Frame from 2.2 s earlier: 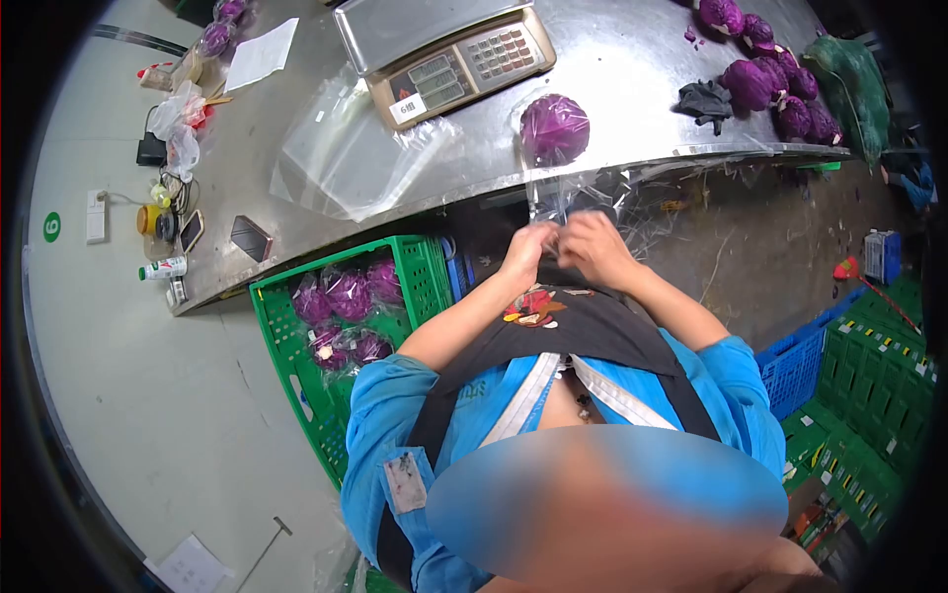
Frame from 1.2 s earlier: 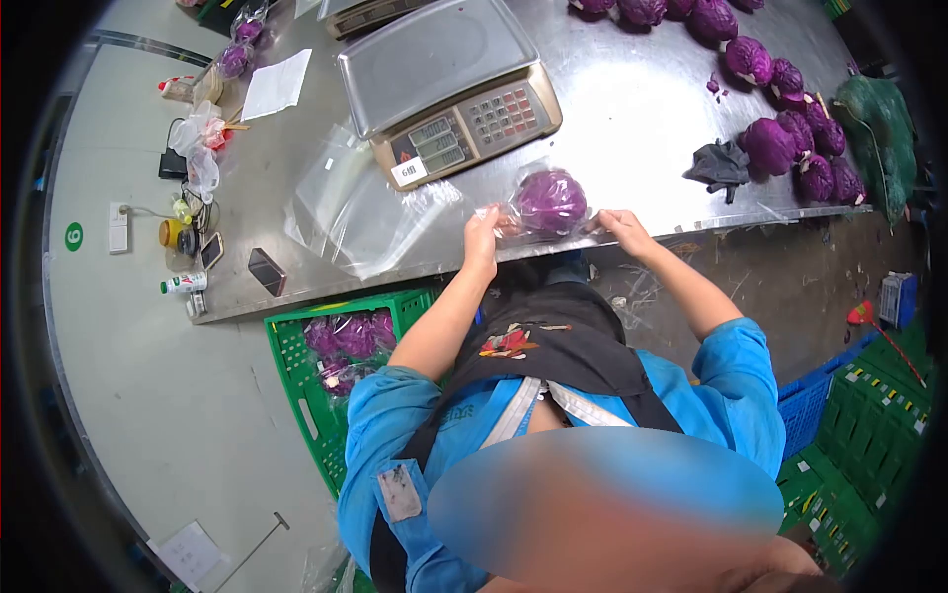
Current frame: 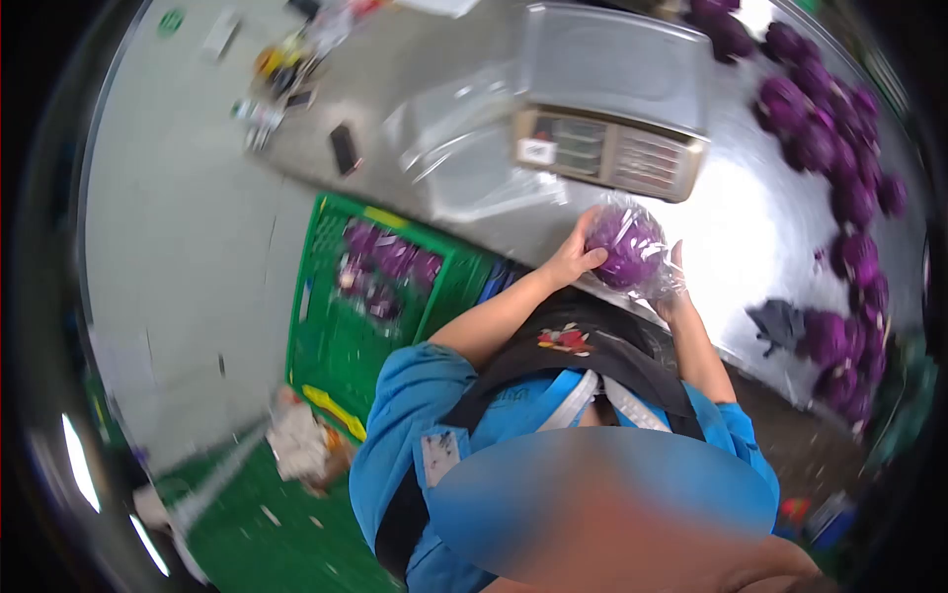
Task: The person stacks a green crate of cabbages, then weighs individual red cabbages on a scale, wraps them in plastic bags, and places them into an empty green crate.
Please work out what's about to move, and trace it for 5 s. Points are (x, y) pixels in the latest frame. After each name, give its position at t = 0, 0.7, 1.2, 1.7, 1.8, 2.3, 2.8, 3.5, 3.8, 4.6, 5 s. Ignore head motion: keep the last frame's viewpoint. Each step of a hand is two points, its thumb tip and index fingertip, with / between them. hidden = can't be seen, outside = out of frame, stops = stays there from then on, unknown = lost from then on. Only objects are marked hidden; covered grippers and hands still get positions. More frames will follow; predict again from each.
red cabbage: (625, 246) (407, 317) stops
red cabbage: (824, 337) (824, 337) (830, 338) (763, 250) (727, 228) (605, 232) (605, 232) (605, 232) (605, 256) (620, 277) (620, 277)
clear plastic bag: (627, 249) (405, 317) stops
clear plastic bag: hidden hidden (477, 158) (481, 153) (477, 154) (506, 226) (505, 284) (614, 221) (607, 243) (601, 319) (591, 340)
left hand: (588, 240)/(599, 209) (383, 324)/(393, 327) (373, 248)/(361, 251) (496, 179)/(489, 172) (492, 173)/(487, 171) (514, 227)/(514, 223) (482, 327)/(500, 305) (579, 206)/(577, 204) (574, 205)/(583, 196) (555, 350)/(562, 336) (541, 369)/(550, 374)
right hand: (668, 241)/(625, 237) (538, 283)/(559, 252) (818, 331)/(832, 350) (789, 250)/(805, 242) (743, 239)/(756, 222) (541, 252)/(562, 219) (527, 227)/(534, 222) (651, 232)/(664, 233) (642, 234)/(637, 211) (612, 421)/(607, 416) (536, 393)/(543, 389)

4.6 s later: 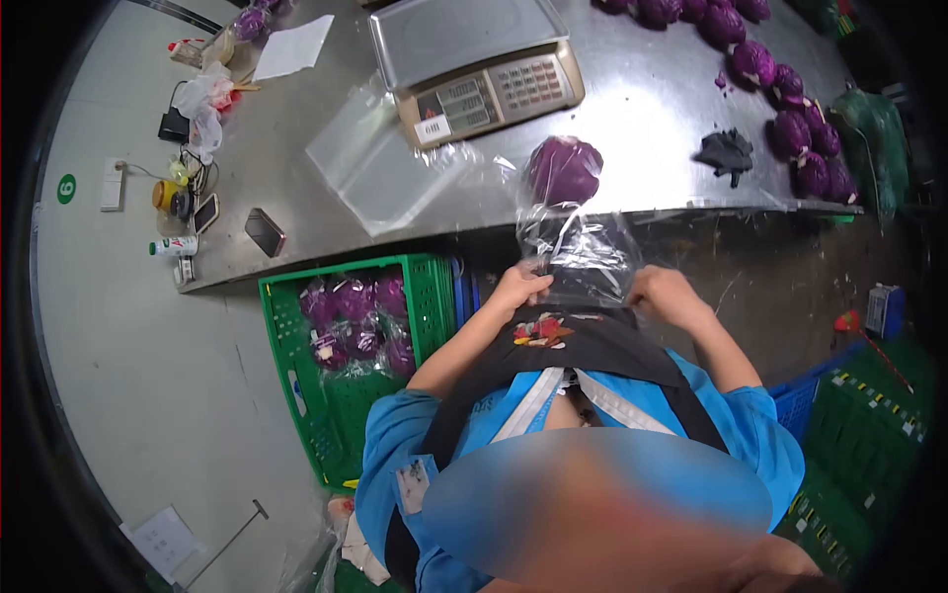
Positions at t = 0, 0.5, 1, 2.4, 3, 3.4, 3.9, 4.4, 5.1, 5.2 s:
red cabbage: (564, 172) (564, 172) (564, 172) (373, 311) (333, 381) (339, 392) stops
red cabbage: outside outside outside outside outside outside outside (619, 45) (577, 169) (577, 169)
clear plastic bag: (572, 222) (575, 233) (560, 229) (364, 309) (331, 382) (340, 393) stops
clear plastic bag: hidden hidden hidden hidden hidden (374, 145) (389, 154) (391, 151) (435, 150) (420, 130)
left hand: (549, 282)/(548, 270) (548, 296)/(559, 296) (475, 258)/(455, 227) (326, 323)/(346, 289) (324, 384)/(309, 404) (425, 167)/(414, 158) (396, 172)/(394, 176) (405, 167)/(400, 171) (454, 164)/(452, 154) (396, 158)/(389, 147)
right hand: (644, 304)/(637, 303) (558, 315)/(562, 307) (732, 287)/(746, 263) (450, 310)/(413, 258) (448, 279)/(436, 255) (539, 152)/(534, 128) outside (647, 10)/(656, 5) (470, 161)/(477, 123) (494, 132)/(500, 125)

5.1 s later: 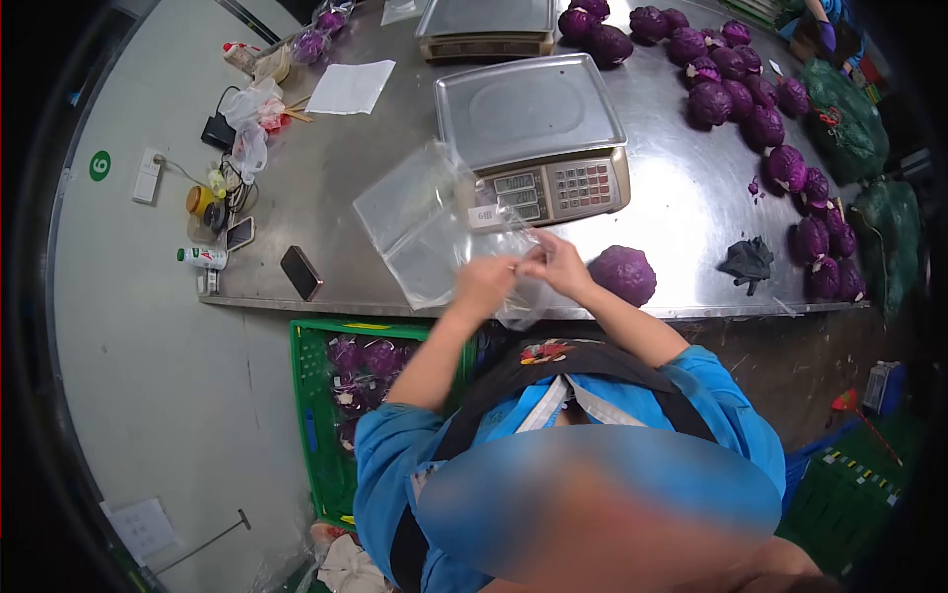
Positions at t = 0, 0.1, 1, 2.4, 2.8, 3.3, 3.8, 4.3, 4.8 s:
red cabbage: (622, 276) (622, 276) (622, 276) (622, 276) (622, 276) (622, 276) (622, 276) (632, 287) (596, 276)
clear plastic bag: (496, 259) (482, 234) (606, 319) (615, 353) (619, 365) (618, 369) (612, 351) (622, 280) (599, 277)
left hand: (510, 272)/(509, 263) (455, 254)/(450, 242) (580, 279)/(581, 283) (580, 392)/(580, 391) (583, 391)/(591, 396) (588, 379)/(594, 374) (582, 362)/(590, 338) (656, 299)/(665, 280) (568, 255)/(572, 244)
right hand: (525, 272)/(534, 231) (548, 244)/(554, 236) (630, 333)/(636, 323) (613, 406)/(618, 401) (585, 425)/(590, 420) (629, 474)/(636, 469) (659, 354)/(671, 321) (665, 272)/(646, 281) (619, 264)/(620, 247)

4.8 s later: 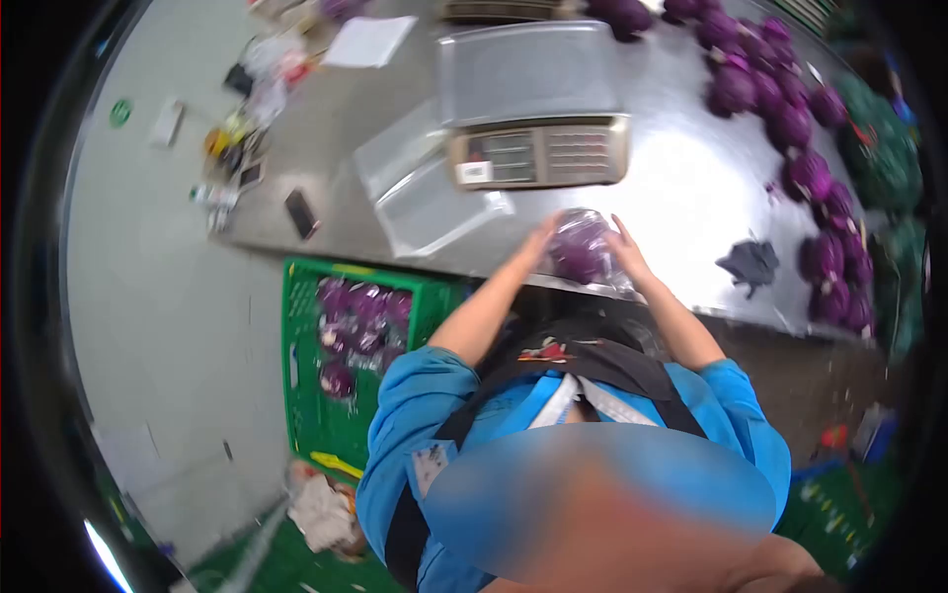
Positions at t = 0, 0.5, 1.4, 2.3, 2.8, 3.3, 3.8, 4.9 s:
red cabbage: (581, 248) (353, 386) hidden hidden hidden hidden hidden hidden
red cabbage: (730, 90) (730, 90) (730, 90) (590, 60) stops
clear plastic bag: (581, 248) (348, 390) hidden hidden hidden hidden hidden hidden
clear plastic bag: hidden hidden (434, 182) (439, 190) (497, 211) (514, 203) (596, 76) (612, 244)
left hand: (551, 221)/(560, 210) (335, 399)/(344, 380) (454, 204)/(448, 199) (425, 188)/(426, 195) (428, 207)/(413, 188) (513, 152)/(531, 167) (563, 67)/(558, 70) (547, 286)/(546, 278)
right hand: (602, 237)/(609, 220) (457, 318)/(455, 290) (656, 147)/(675, 130) (592, 52)/(600, 28) (545, 203)/(553, 201) (590, 230)/(585, 242) (640, 63)/(657, 74) (666, 288)/(668, 274)

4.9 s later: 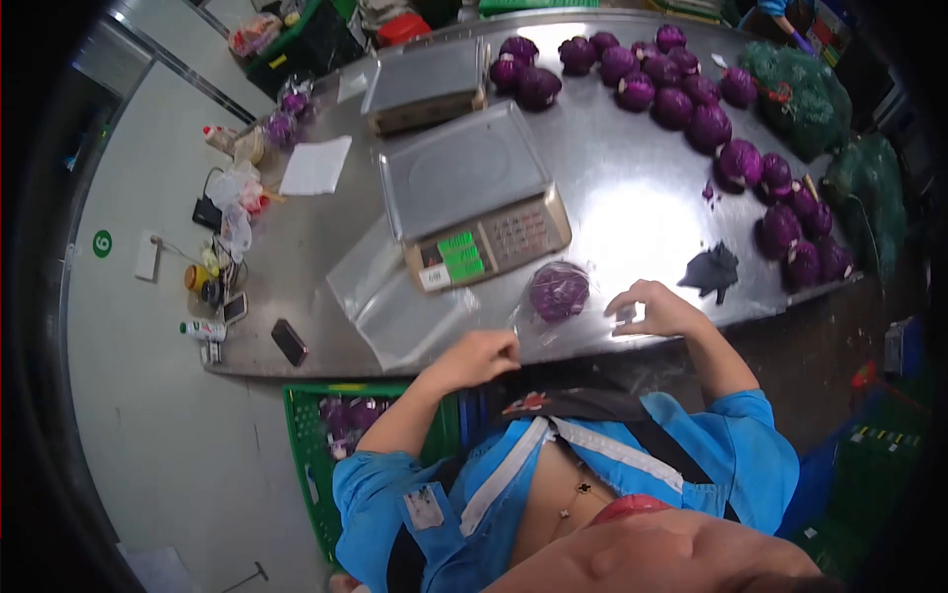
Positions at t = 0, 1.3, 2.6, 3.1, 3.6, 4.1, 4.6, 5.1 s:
red cabbage: (356, 490) (356, 490) (356, 490) (356, 490) (356, 490) (356, 490) (347, 488) (332, 483)
red cabbage: (558, 291) (558, 291) (558, 291) (566, 321) (546, 309) (402, 501) (425, 493) hidden
clear plastic bag: (356, 490) (356, 490) (356, 490) (356, 490) (356, 490) (356, 490) (347, 488) (332, 483)
clear plastic bag: (560, 311) (579, 399) (561, 289) (566, 315) (543, 315) (399, 504) (425, 493) hidden
left hand: (514, 363)/(511, 357) (550, 437)/(565, 432) (511, 282)/(520, 282) (577, 303)/(576, 284) (500, 320)/(506, 301) (377, 512)/(390, 495) (345, 494)/(346, 499) (345, 437)/(335, 433)
right hand: (617, 333)/(616, 320) (561, 464)/(564, 459) (628, 265)/(613, 265) (603, 303)/(591, 325) (555, 284)/(535, 297) (433, 425)/(430, 410) (463, 415)/(465, 401) (476, 410)/(476, 396)

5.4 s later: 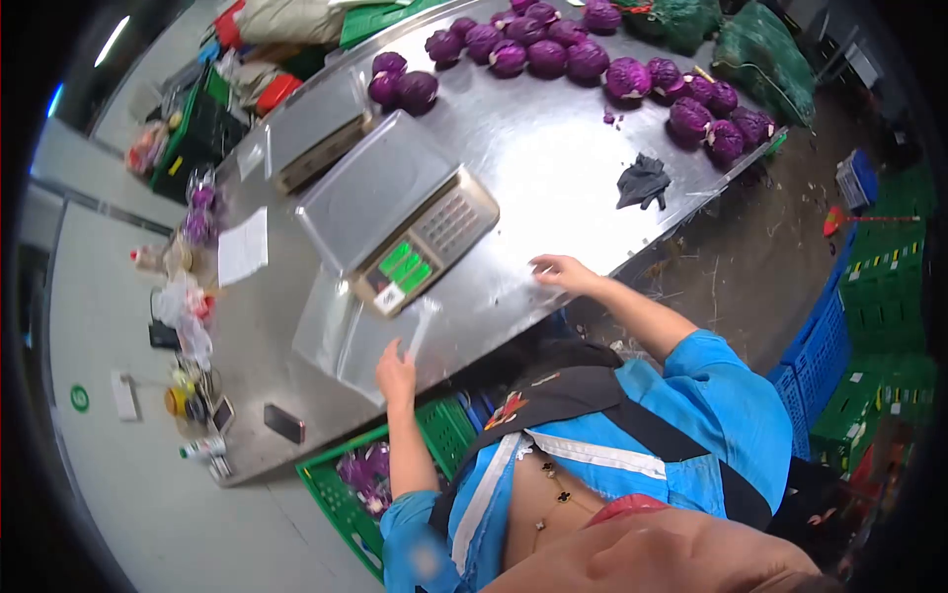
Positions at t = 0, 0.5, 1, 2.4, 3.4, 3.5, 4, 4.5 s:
red cabbage: (627, 82) (623, 82) (580, 137) (522, 266) (532, 256) (531, 253) (541, 265) (510, 257)
clear plastic bag: (360, 341) (368, 318) (370, 322) (421, 269) (529, 247) (528, 244) (536, 256) (531, 290)
left hand: (406, 354)/(396, 341) (391, 329)/(386, 325) (395, 328)/(391, 330) (421, 301)/(392, 295) (493, 249)/(493, 248) (498, 256)/(503, 257) (480, 249)/(482, 240) (519, 352)/(514, 348)
right hand: (537, 280)/(530, 263) (618, 57)/(634, 46) (616, 98)/(623, 86) (478, 249)/(485, 241) (560, 216)/(560, 213) (555, 226)/(553, 219) (543, 208)/(530, 212) (605, 306)/(601, 298)

